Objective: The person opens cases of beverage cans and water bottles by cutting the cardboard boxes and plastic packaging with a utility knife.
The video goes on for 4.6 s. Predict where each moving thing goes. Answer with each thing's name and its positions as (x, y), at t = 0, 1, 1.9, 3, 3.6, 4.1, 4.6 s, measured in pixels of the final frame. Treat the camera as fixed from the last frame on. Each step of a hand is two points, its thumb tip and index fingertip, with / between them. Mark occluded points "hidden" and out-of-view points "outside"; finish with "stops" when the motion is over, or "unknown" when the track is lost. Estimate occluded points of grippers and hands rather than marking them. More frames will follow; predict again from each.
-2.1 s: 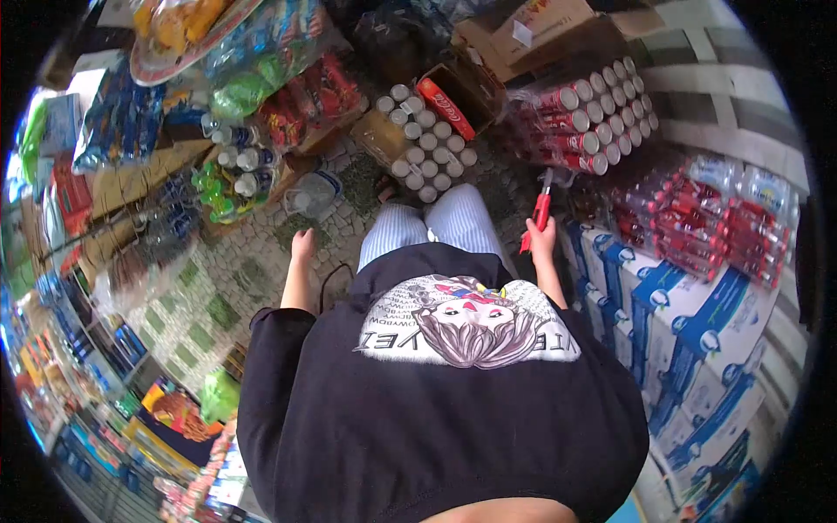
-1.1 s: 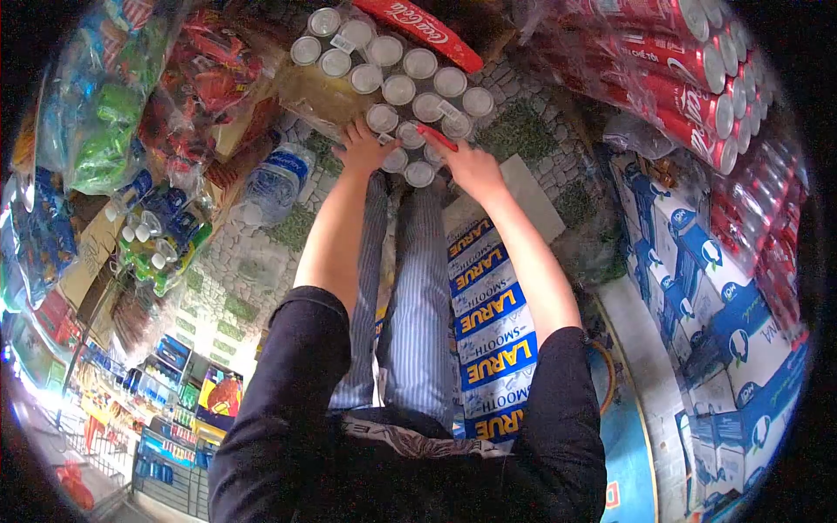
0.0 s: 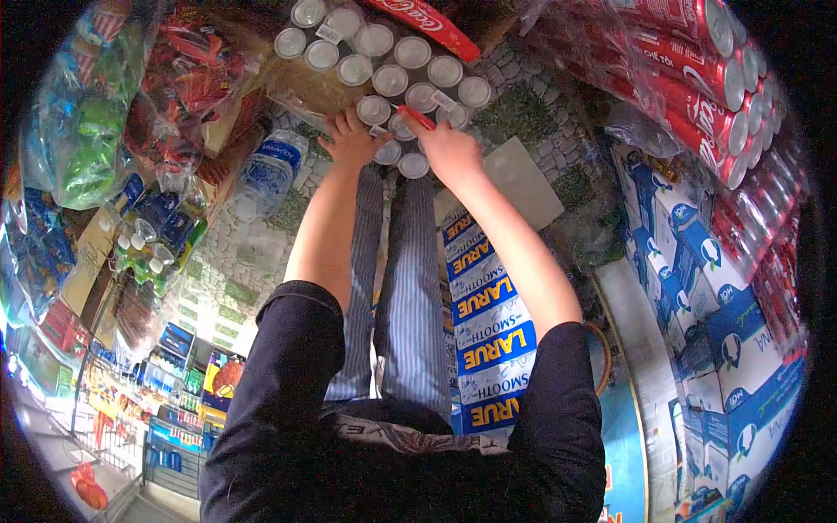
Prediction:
red utility knife: (417, 119) (458, 147) (470, 150) (537, 201) (455, 221) (480, 283) (470, 359)
left hand: (392, 138)/(346, 106) (391, 137)/(348, 105) (392, 137)/(347, 106) (390, 140)/(346, 110) (332, 159)/(336, 149) (257, 157)/(259, 146) (481, 283)/(458, 278)
right hand: (440, 140)/(409, 112) (482, 169)/(453, 142) (494, 170)/(463, 145) (535, 217)/(537, 192) (450, 231)/(463, 210) (470, 290)/(490, 276) (467, 365)/(460, 353)

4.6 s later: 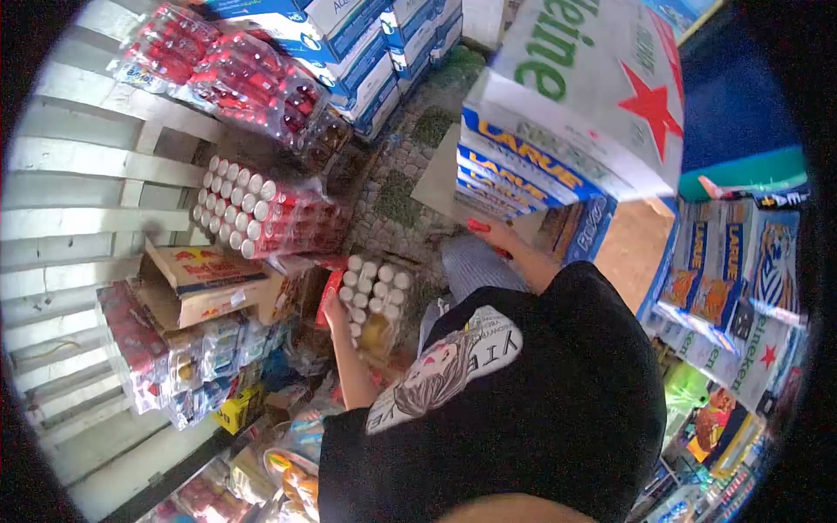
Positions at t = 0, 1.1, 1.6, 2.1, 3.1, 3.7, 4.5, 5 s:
red utility knife: (480, 228) (544, 288) (530, 280) (525, 247) (489, 195) (458, 128) (479, 176) (487, 197)
left hand: (339, 294)/(346, 299) (383, 330)/(386, 333) (385, 376)/(388, 375) (365, 294)/(370, 295) (308, 203)/(312, 210) (315, 178)/(318, 186) (304, 170)/(305, 179) (312, 184)/(314, 192)
right hand: (475, 233)/(485, 234) (544, 297)/(549, 301) (528, 289)/(535, 286) (522, 256)/(527, 255) (484, 203)/(490, 196) (442, 134)/(460, 118) (420, 127)/(436, 125) (456, 203)/(467, 192)

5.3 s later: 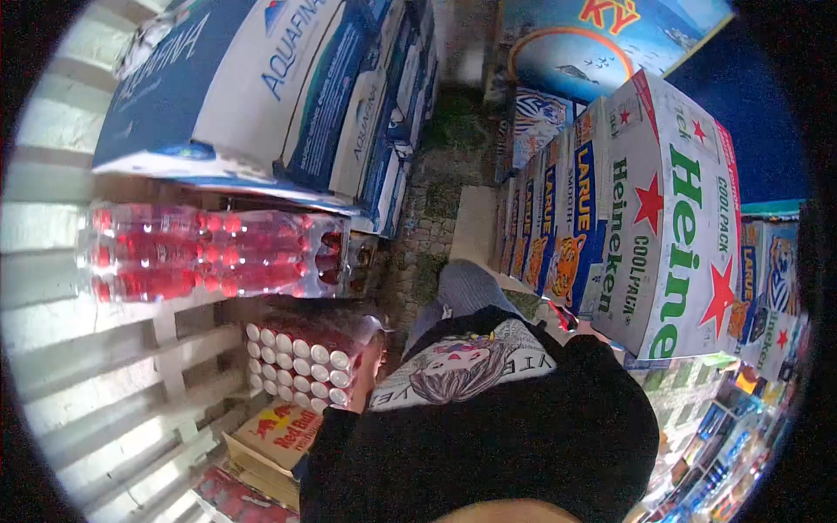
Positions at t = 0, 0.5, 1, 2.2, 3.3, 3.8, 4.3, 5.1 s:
red utility knife: (565, 316) (546, 300) (459, 263) (256, 163) (258, 163) (253, 160) (232, 169) (253, 182)
left hand: (393, 341)/(394, 338) (386, 328)/(387, 323) (205, 236)/(187, 223) (136, 150)/(145, 139) (138, 149)/(147, 140) (136, 150)/(148, 138) (230, 188)/(223, 180) (259, 185)/(247, 190)
right hand: (552, 332)/(554, 315) (531, 307)/(529, 290) (462, 281)/(464, 263) (260, 184)/(258, 152) (259, 187)/(262, 154) (255, 184)/(258, 151) (245, 188)/(247, 161) (257, 209)/(257, 178)

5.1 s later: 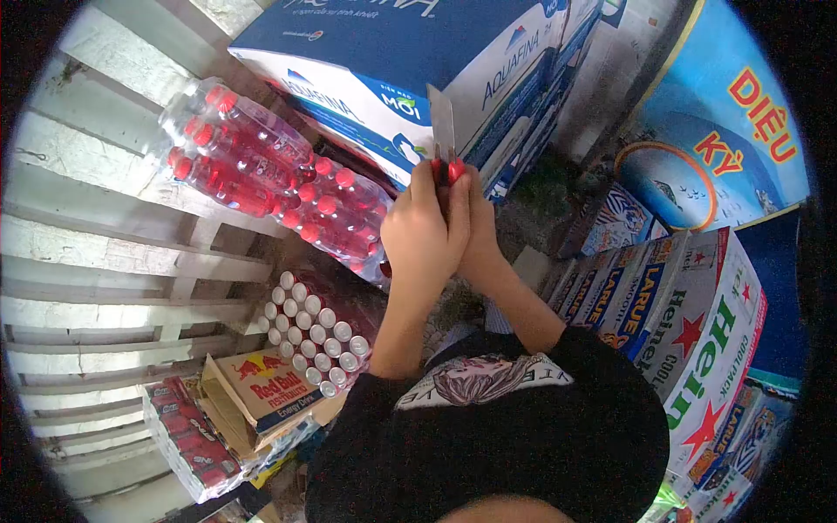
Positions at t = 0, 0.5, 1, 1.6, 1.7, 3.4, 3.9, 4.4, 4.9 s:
red utility knife: (447, 167) (446, 171) (445, 155) (440, 157) (431, 168) (572, 261) (551, 287) (524, 316) (518, 337)
left hand: (460, 176)/(437, 170) (457, 176)/(433, 171) (456, 171)/(428, 160) (450, 171)/(424, 163) (441, 176)/(417, 170) (390, 97)/(363, 88) unknown
right hand: (438, 192)/(446, 165) (428, 195)/(446, 164) (428, 188)/(440, 158) (427, 188)/(437, 159) (422, 192)/(432, 166) (569, 257)/(566, 262) unknown

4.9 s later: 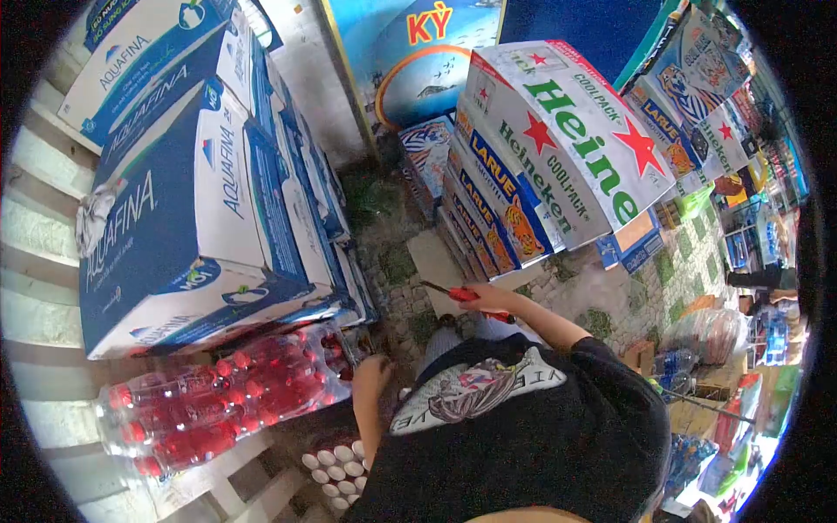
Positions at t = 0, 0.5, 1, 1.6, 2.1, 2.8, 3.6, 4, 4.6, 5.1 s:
red utility knife: (462, 295) (560, 264) (583, 185) (523, 230) (507, 211) (493, 191) (495, 195) (498, 190) (455, 213) (448, 189)
clear plastic wrap: hidden hidden hidden (419, 415) (419, 415) (419, 415) (419, 415) (419, 415) (389, 402) (385, 381)
left hand: (392, 362)/(385, 358) (438, 274)/(433, 268) (460, 300)/(444, 296) (515, 371)/(500, 382) (499, 390)/(483, 401) (496, 399)/(480, 409) (502, 404)/(487, 414) (501, 403)/(488, 412) (399, 392)/(407, 400) (399, 392)/(399, 389)
right hand: (460, 308)/(463, 298) (555, 286)/(550, 279) (594, 201)/(576, 178) (540, 236)/(518, 222) (517, 224)/(503, 202) (507, 208)/(485, 187) (505, 208)/(493, 184) (511, 194)/(490, 178) (472, 215)/(453, 203) (462, 194)/(444, 178)

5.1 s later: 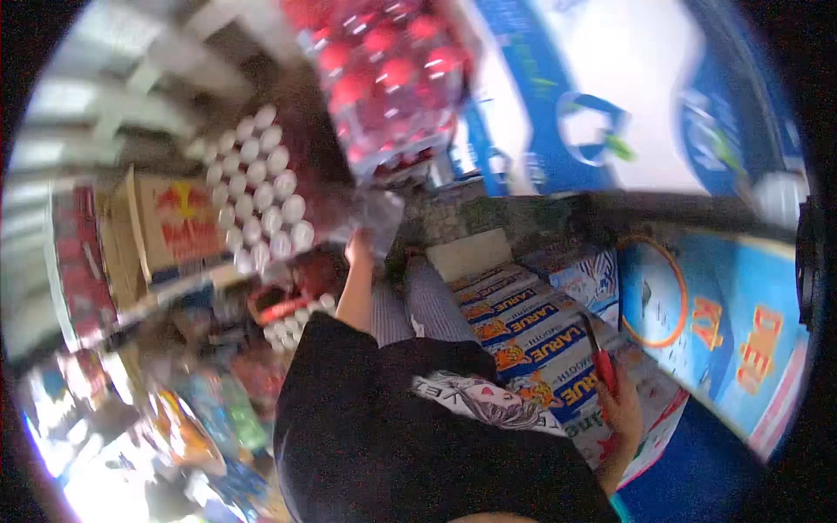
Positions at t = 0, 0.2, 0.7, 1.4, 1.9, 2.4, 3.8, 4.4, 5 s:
red utility knife: (604, 369) (602, 380) (585, 377) (326, 227) (326, 198) (323, 201) (324, 202) (327, 207) (331, 219)
clear plastic wrap: (373, 218) (377, 232) (391, 219) (363, 213) (374, 200) (370, 202) (367, 204) (369, 207) (370, 211)
left hand: (356, 232)/(359, 230) (381, 218)/(391, 212) (379, 223)/(388, 224) (345, 241)/(353, 235) (378, 233)/(383, 234) (386, 224)/(390, 230) (387, 229)/(388, 232) (387, 233)/(390, 236) (386, 237)/(390, 239)
right hand: (599, 386)/(613, 364) (597, 400)/(606, 377) (573, 404)/(581, 383) (318, 233)/(323, 230) (327, 213)/(326, 193) (323, 223)/(324, 197) (326, 217)/(325, 200) (322, 227)/(331, 205) (332, 236)/(334, 214)

